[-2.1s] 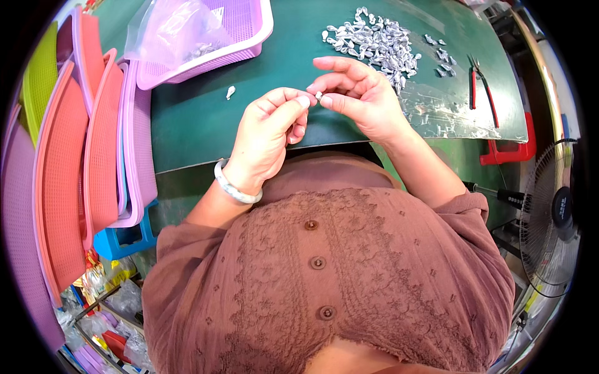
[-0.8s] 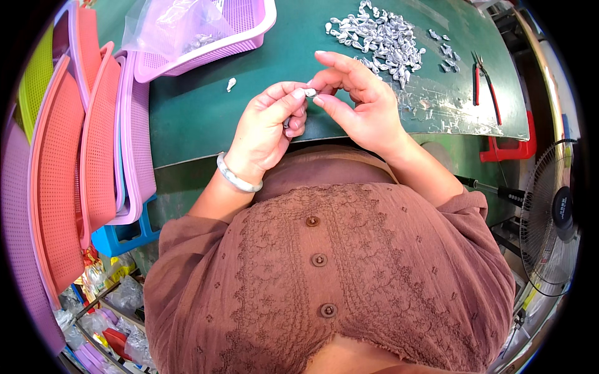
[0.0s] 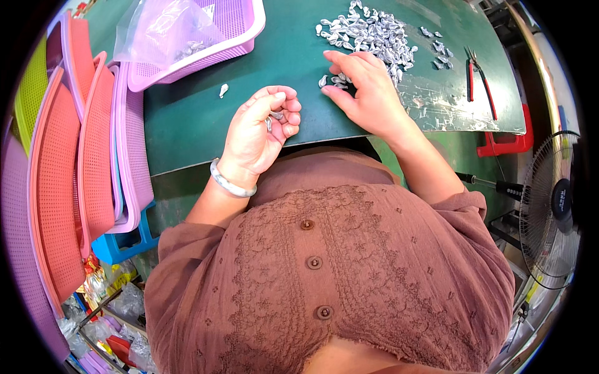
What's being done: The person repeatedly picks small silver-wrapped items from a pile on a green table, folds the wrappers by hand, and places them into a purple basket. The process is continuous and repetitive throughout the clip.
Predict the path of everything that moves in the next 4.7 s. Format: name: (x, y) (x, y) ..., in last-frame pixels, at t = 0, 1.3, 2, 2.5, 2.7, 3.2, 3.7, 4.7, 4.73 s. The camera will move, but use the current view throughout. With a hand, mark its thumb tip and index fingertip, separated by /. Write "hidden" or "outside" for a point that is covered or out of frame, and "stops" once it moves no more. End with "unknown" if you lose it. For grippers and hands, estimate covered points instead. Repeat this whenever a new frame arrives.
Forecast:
small silver teardrop piece: (323, 81) (312, 92) (307, 98) (293, 98) (286, 110) (284, 114) (283, 116) hidden hidden
small silver teardrop piece: hidden hidden hidden hidden hidden (332, 90) (327, 91) (313, 93) (313, 93)
left hand: (279, 94)/(290, 95) (298, 94)/(306, 100) (299, 97)/(303, 91) (286, 95)/(293, 88) (280, 95)/(289, 88) (283, 96)/(291, 93) (283, 96)/(292, 95) (298, 98)/(307, 101) (298, 98)/(307, 101)
right hand: (331, 90)/(327, 57) (320, 92)/(318, 45) unknown

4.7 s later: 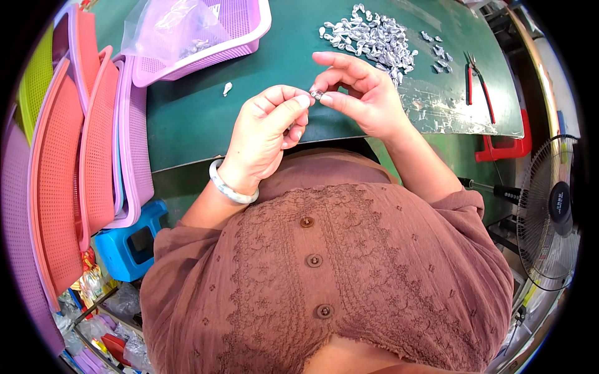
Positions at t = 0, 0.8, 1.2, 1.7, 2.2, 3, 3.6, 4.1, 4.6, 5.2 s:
small silver teardrop piece: (316, 93) (315, 98) (312, 99) (288, 113) hidden hidden hidden hidden hidden hidden
small silver teardrop piece: (337, 100) (337, 100) (337, 100) (337, 100) (319, 99) (314, 96) (318, 100) (315, 101) (340, 85) hidden
bunch of small silver pieces: hidden hidden hidden (281, 117) (291, 127) stops
left hand: (301, 97)/(310, 101) (304, 98)/(308, 102) (304, 100)/(309, 95) (284, 94)/(294, 90) (304, 95)/(310, 101) (303, 97)/(311, 99) (302, 95)/(308, 106) (304, 99)/(310, 104) stops
right hand: (326, 98)/(316, 61) (324, 102)/(318, 58) (322, 105)/(318, 57) (345, 97)/(326, 69) (325, 103)/(311, 65) (319, 101)/(316, 57) (318, 104)/(311, 57) (320, 106)/(314, 56) (344, 88)/(340, 48) (429, 37)/(425, 25)

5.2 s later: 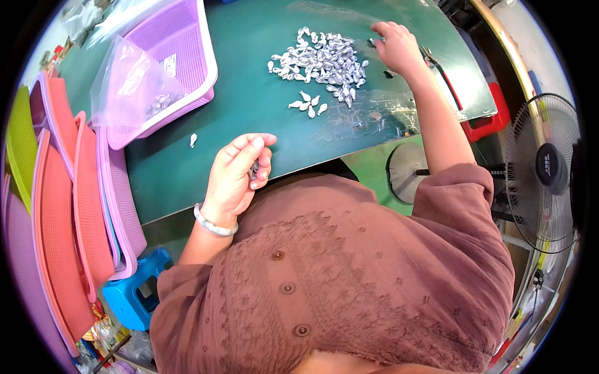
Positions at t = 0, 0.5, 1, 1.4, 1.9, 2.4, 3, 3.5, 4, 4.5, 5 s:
small silver teardrop piece: hidden hidden hidden (278, 118) (269, 133) (268, 134) (267, 137) (267, 136) (266, 141) (261, 143) hidden
right hand: (377, 41)/(372, 31) (313, 95)/(300, 80) (305, 94)/(289, 76) (288, 115)/(269, 88) (278, 130)/(258, 105) (278, 132)/(260, 105) (276, 138)/(261, 107) (274, 141)/(261, 106) (274, 146)/(256, 111) (297, 116)/(283, 90) (299, 105)/(288, 85)

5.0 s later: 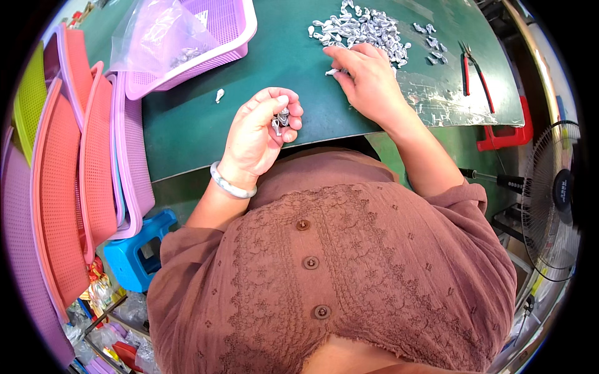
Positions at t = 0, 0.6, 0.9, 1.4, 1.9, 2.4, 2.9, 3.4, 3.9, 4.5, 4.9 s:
small silver teardrop piece: (332, 72) (312, 94) (312, 96) (311, 99) (311, 98) (306, 99) (306, 103) (307, 105) (291, 109) hidden hidden
bunch of small silver pieces: (281, 121) (288, 130) (287, 134) (285, 135) (283, 132) (284, 131) (284, 126) (284, 121) (284, 116) (284, 124) (284, 123)
left hand: (281, 96)/(291, 98) (300, 99)/(308, 103) (301, 101)/(308, 106) (301, 103)/(304, 107) (297, 104)/(303, 107) (295, 100)/(303, 104) (296, 102)/(301, 98) (295, 102)/(301, 97) (280, 98)/(290, 96) (288, 101)/(298, 96) (288, 100)/(300, 96)
right hand: (338, 74)/(329, 52) (322, 95)/(309, 65) (320, 97)/(309, 66) (320, 100)/(309, 69) (320, 101)/(312, 66) (318, 102)/(310, 62) (315, 106)/(310, 62) (319, 111)/(312, 64) (348, 72)/(347, 42) (349, 70)/(340, 43) (348, 80)/(337, 53)

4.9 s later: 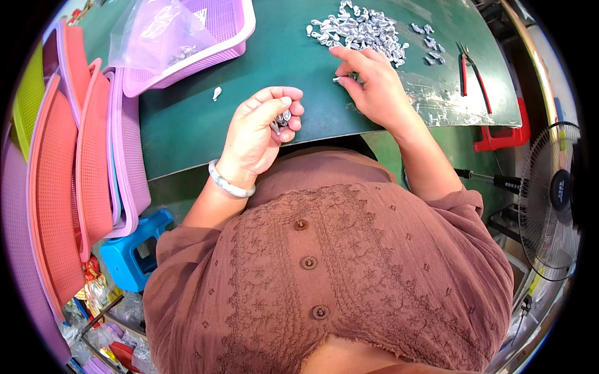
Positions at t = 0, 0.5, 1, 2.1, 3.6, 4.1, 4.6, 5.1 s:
small silver teardrop piece: (339, 79) (316, 95) (308, 96) (306, 97) hidden hidden hidden hidden
small silver teardrop piece: hidden hidden hidden hidden (350, 76) (350, 75) (320, 91) (312, 95)
left hand: (285, 99)/(297, 95) (300, 102)/(308, 102) (298, 98)/(304, 104) (294, 98)/(298, 99) (280, 94)/(295, 96) (288, 96)/(300, 100) (295, 97)/(307, 98) (294, 98)/(308, 100)
right hand: (346, 79)/(334, 52) (323, 89)/(310, 54) (317, 91)/(307, 60) (317, 96)/(312, 61) (361, 81)/(358, 55) (355, 79)/(345, 53) (329, 91)/(318, 54) (323, 96)/(306, 61)

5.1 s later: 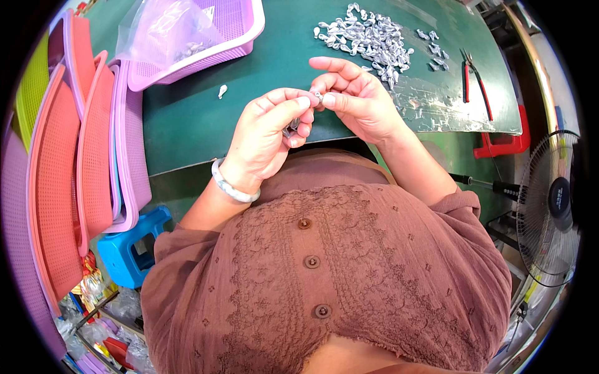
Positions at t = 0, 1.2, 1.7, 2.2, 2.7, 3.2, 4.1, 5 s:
small silver teardrop piece: (318, 96) (314, 103) (313, 108) (313, 110) (313, 108) (313, 108) (309, 107) hidden
bunch of small silver pieces: (291, 127) (272, 109) (276, 110) (279, 114) (271, 115) (275, 115) (288, 131) (293, 121)
left hand: (300, 99)/(314, 101) (302, 101)/(304, 100) (302, 109)/(303, 110) (302, 112)/(303, 114) (298, 108)/(303, 111) (304, 106)/(307, 110) (304, 104)/(309, 105) (300, 99)/(313, 99)
right hand: (329, 98)/(313, 63) (321, 101)/(313, 74) (321, 107)/(309, 78) (321, 108)/(308, 82) (322, 103)/(311, 77) (319, 111)/(311, 74) (321, 111)/(313, 72) (365, 78)/(349, 61)

